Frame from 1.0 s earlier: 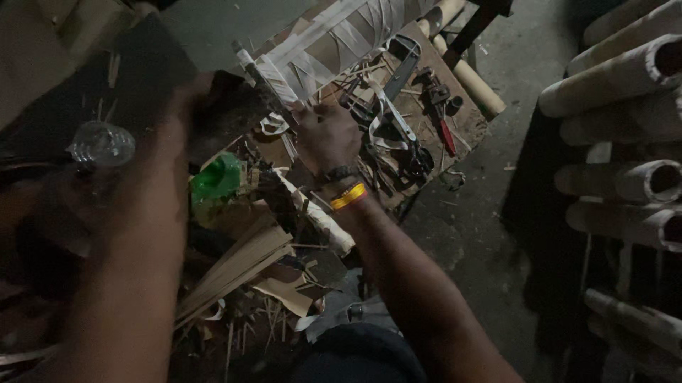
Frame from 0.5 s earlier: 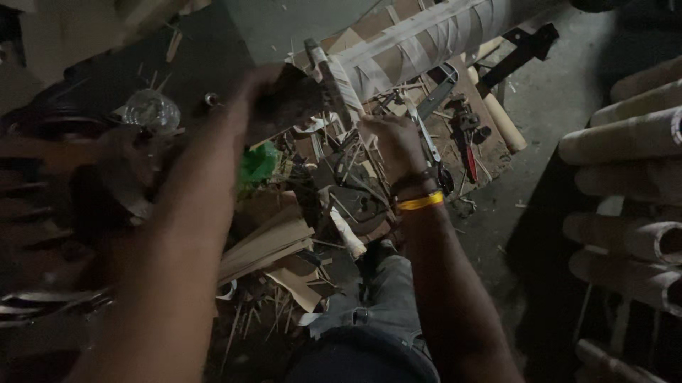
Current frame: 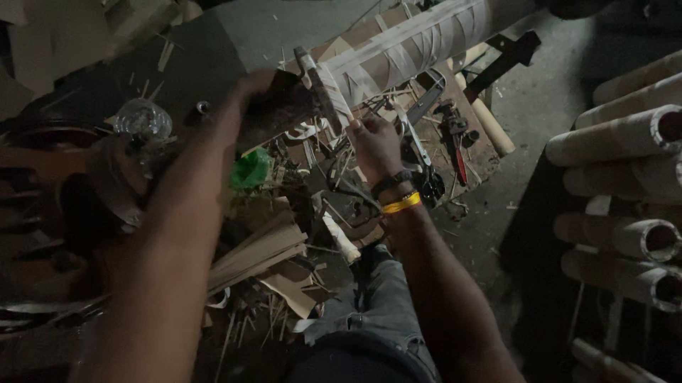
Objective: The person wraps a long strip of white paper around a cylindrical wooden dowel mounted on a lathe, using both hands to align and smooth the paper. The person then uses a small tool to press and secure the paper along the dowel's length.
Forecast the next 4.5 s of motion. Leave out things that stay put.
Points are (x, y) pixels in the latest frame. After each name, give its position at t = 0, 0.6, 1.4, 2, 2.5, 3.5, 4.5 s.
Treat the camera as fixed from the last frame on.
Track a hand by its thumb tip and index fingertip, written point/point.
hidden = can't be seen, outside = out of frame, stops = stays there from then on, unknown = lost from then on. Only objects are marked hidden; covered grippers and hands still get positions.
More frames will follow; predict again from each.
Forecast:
long white paper strip: (350, 121) (351, 124) (355, 123) (356, 134) (344, 122) (342, 112) (338, 83)
left hand: (296, 71)/(295, 84) (354, 129)/(358, 139) (355, 144)/(356, 135) (350, 145)/(350, 133) (304, 120)/(310, 132) (329, 66)/(315, 63) (334, 55)/(326, 56)
right hand: (352, 122)/(352, 132) (361, 120)/(355, 130) (360, 121)/(356, 129) (357, 126)/(355, 128) (347, 124)/(349, 139) (344, 112)/(348, 120) (340, 82)/(351, 85)

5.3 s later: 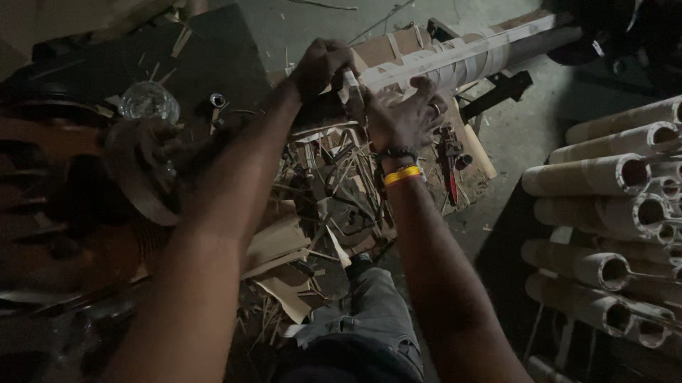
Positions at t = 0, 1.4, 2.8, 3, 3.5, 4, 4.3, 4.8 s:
long white paper strip: (355, 90) (366, 110) (310, 108) (299, 114) (294, 133) (316, 112) stops
large black-handled scissors: (423, 182) (423, 182) (423, 182) (423, 182) (423, 182) (406, 158) (399, 162) (453, 184)
left hand: (356, 49)/(356, 68) (350, 56)/(346, 51) (262, 118)/(265, 113) (247, 136)/(265, 117) (247, 158)/(257, 143) (273, 131)/(289, 113) (273, 138)/(287, 110) (278, 137)/(277, 124)
right hand: (382, 95)/(418, 80) (372, 126)/(378, 139) (432, 189)/(433, 207) (414, 206)/(422, 207) (392, 187)/(401, 182) (382, 165)/(393, 165) (395, 170)/(394, 175) (453, 211)/(454, 203)

